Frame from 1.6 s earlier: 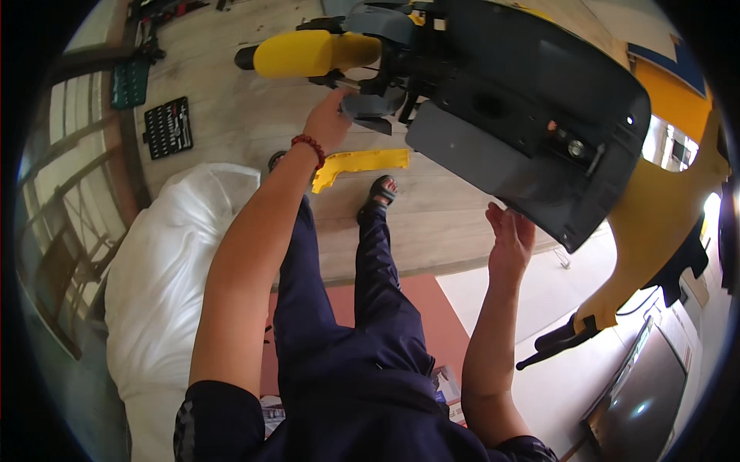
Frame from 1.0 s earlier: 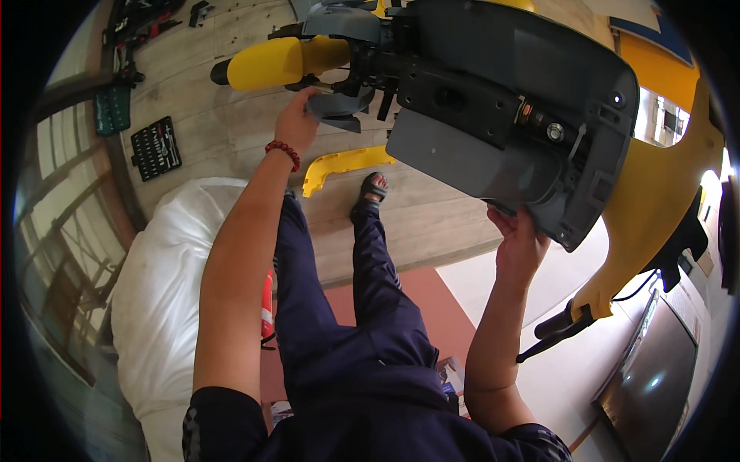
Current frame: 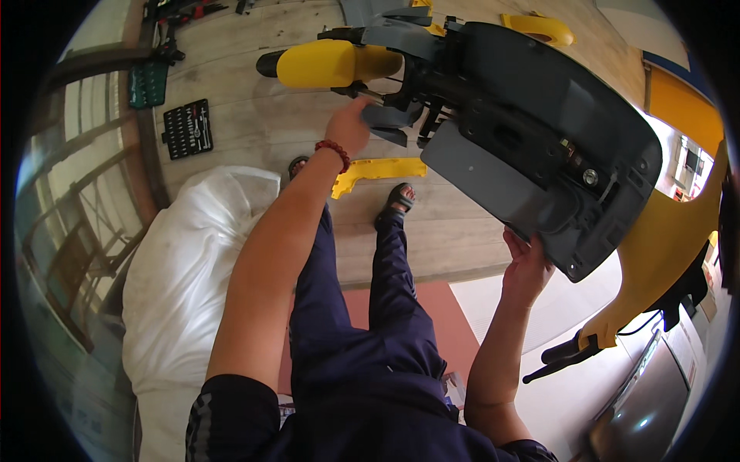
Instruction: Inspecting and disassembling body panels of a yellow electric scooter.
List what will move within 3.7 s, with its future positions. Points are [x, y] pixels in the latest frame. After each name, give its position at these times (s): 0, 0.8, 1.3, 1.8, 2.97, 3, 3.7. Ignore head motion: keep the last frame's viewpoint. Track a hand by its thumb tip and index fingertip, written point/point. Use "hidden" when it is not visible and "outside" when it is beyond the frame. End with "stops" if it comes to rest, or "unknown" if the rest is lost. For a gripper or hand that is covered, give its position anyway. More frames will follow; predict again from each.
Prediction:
large grey leg shield panel: [543, 148] [536, 154] [530, 156] [537, 152] hidden hidden [363, 37]
left hand: [360, 118]/[370, 102] [364, 124]/[372, 107] [348, 117]/[359, 100] [362, 123]/[373, 107] [469, 245]/[475, 227] [465, 250]/[470, 233] [498, 218]/[462, 195]
right hand: [536, 234]/[544, 221] [531, 236]/[534, 222] [528, 234]/[530, 222] [530, 233]/[537, 220] [469, 256]/[466, 251] [472, 262]/[469, 252] [474, 270]/[467, 261]

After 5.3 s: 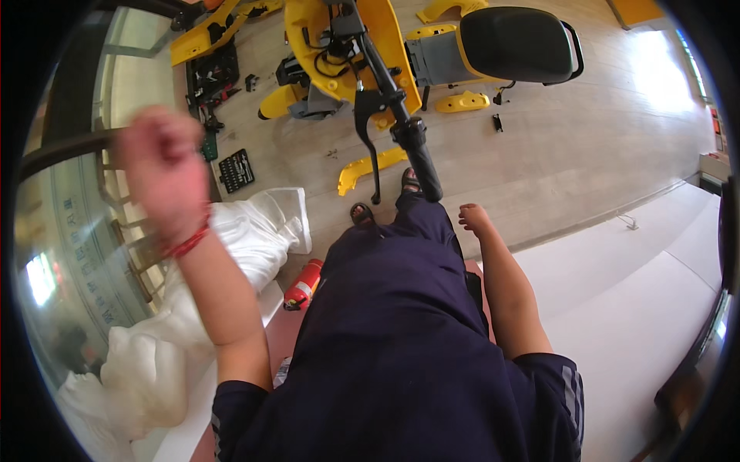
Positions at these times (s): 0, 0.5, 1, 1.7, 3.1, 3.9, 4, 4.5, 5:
grey ribbed seat-base cover panel: [442, 58] [442, 58] [442, 58] [442, 58] [442, 58] [450, 65] [453, 64] stops
right hand: [459, 211]/[456, 209] [453, 248]/[452, 244] [471, 270]/[468, 270] [574, 100]/[571, 93] [477, 87]/[474, 83] [477, 77]/[475, 78] [480, 79]/[477, 80] [477, 78]/[472, 79] [472, 77]/[468, 80]

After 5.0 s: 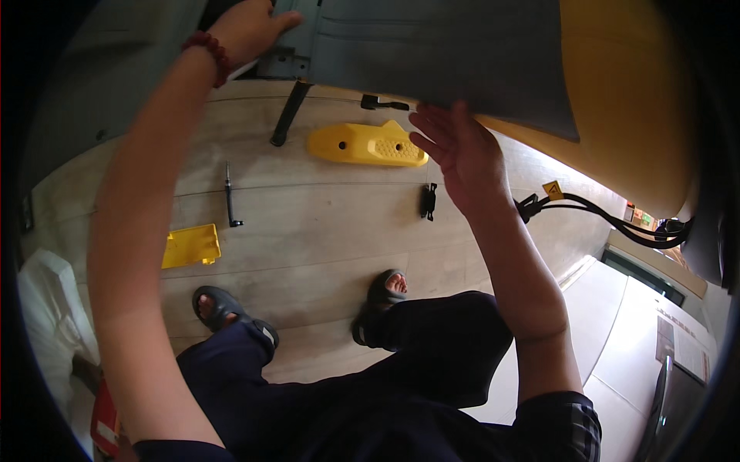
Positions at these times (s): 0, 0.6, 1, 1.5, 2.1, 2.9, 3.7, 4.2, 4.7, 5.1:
grey ribbed seat-base cover panel: [434, 49] [444, 66] [443, 68] [433, 38] [429, 32] [427, 31] [423, 28] [426, 24] [429, 26] [403, 28]
left hand: [288, 20]/[261, 31] [289, 11]/[261, 29] [291, 9]/[267, 27] [305, 7]/[263, 9] [305, 12]/[265, 21] [306, 13]/[271, 18] [303, 21]/[270, 25] [307, 23]/[274, 29] [308, 24]/[276, 28] [299, 27]/[270, 29]
right hand: [459, 101]/[431, 103] [441, 90]/[421, 96] [439, 92]/[421, 94] [450, 92]/[431, 92] [451, 94]/[433, 94] [450, 96]/[423, 100] [458, 103]/[438, 109] [462, 103]/[439, 110] [457, 107]/[437, 109] [420, 127]/[408, 130]

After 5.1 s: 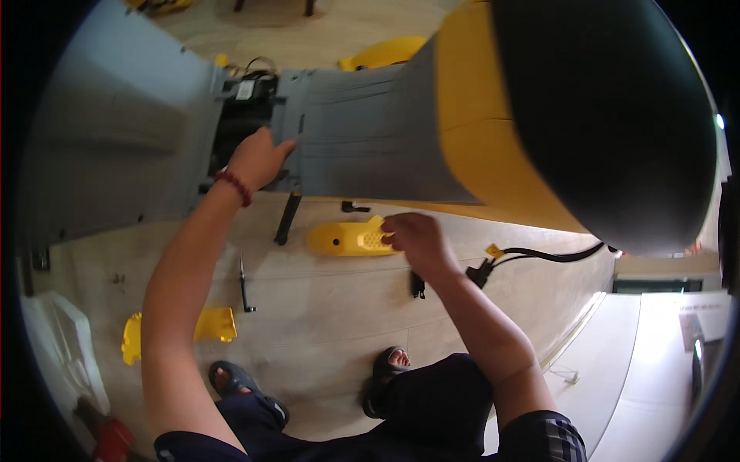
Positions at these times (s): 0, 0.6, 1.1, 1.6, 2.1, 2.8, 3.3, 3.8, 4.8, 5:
grey ribbed seat-base cover panel: [370, 136] hidden hidden hidden [474, 213] [381, 154] [380, 160] [389, 169] [384, 179] [383, 176]
left hand: [289, 144]/[267, 145] [356, 48]/[368, 5] [374, 102]/[354, 13] [317, 52]/[312, 11] [512, 136]/[486, 61] [298, 160]/[285, 161] [282, 140]/[273, 154] [284, 120]/[267, 128] [276, 121]/[270, 133] [277, 122]/[269, 134]
right hand: [390, 222]/[383, 225] [323, 280]/[325, 280] [333, 279]/[330, 274] [339, 284]/[336, 275] [374, 284]/[365, 270] [419, 203]/[405, 202] [388, 202]/[375, 200] [328, 194]/[320, 192] [401, 216]/[396, 199] [398, 201]/[390, 191]

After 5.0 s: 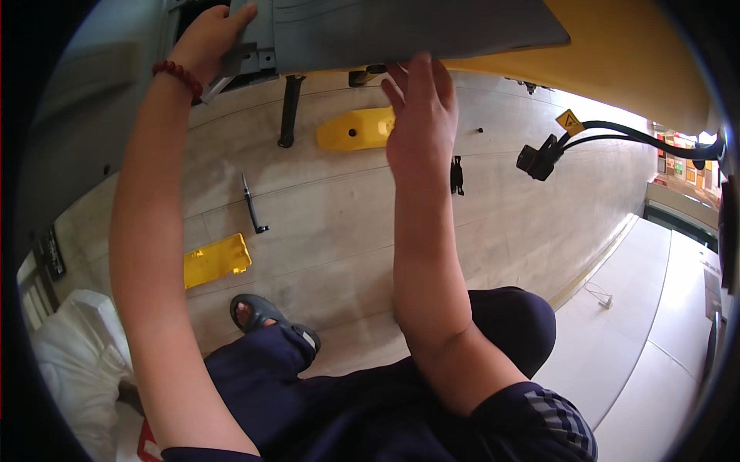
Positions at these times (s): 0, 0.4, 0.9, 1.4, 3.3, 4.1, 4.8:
grey ribbed seat-base cover panel: [399, 28] [397, 25] [395, 28] [390, 9] [422, 12] [463, 17] [506, 26]
left hand: [252, 7]/[247, 24] [249, 4]/[244, 20] [245, 9]/[236, 23] [251, 15]/[245, 37] [227, 10]/[208, 40] unknown
right hand: [424, 55]/[412, 49] [424, 44]/[411, 47] [419, 43]/[406, 51] [398, 56]/[382, 77] [406, 56]/[388, 76] [285, 213]/[306, 208] [273, 222]/[293, 221]

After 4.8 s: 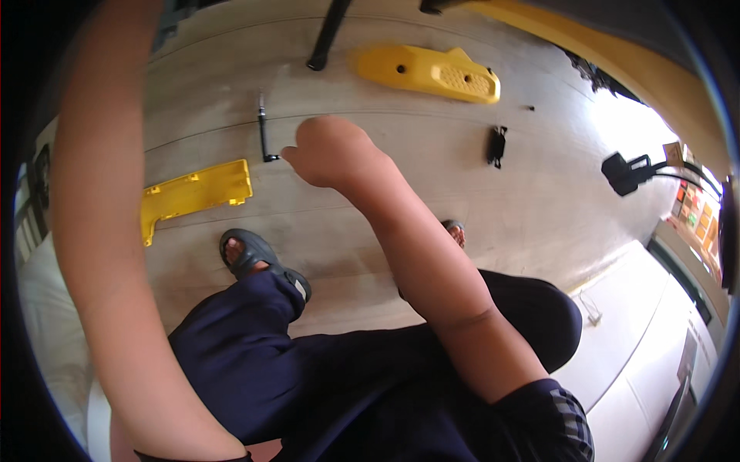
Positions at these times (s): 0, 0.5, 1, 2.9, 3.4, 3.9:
grey ribbed seat-base cover panel: [624, 23] outside outside outside stops
right hand: [286, 152]/[311, 154] [298, 140]/[325, 146] [298, 136]/[324, 141] unknown

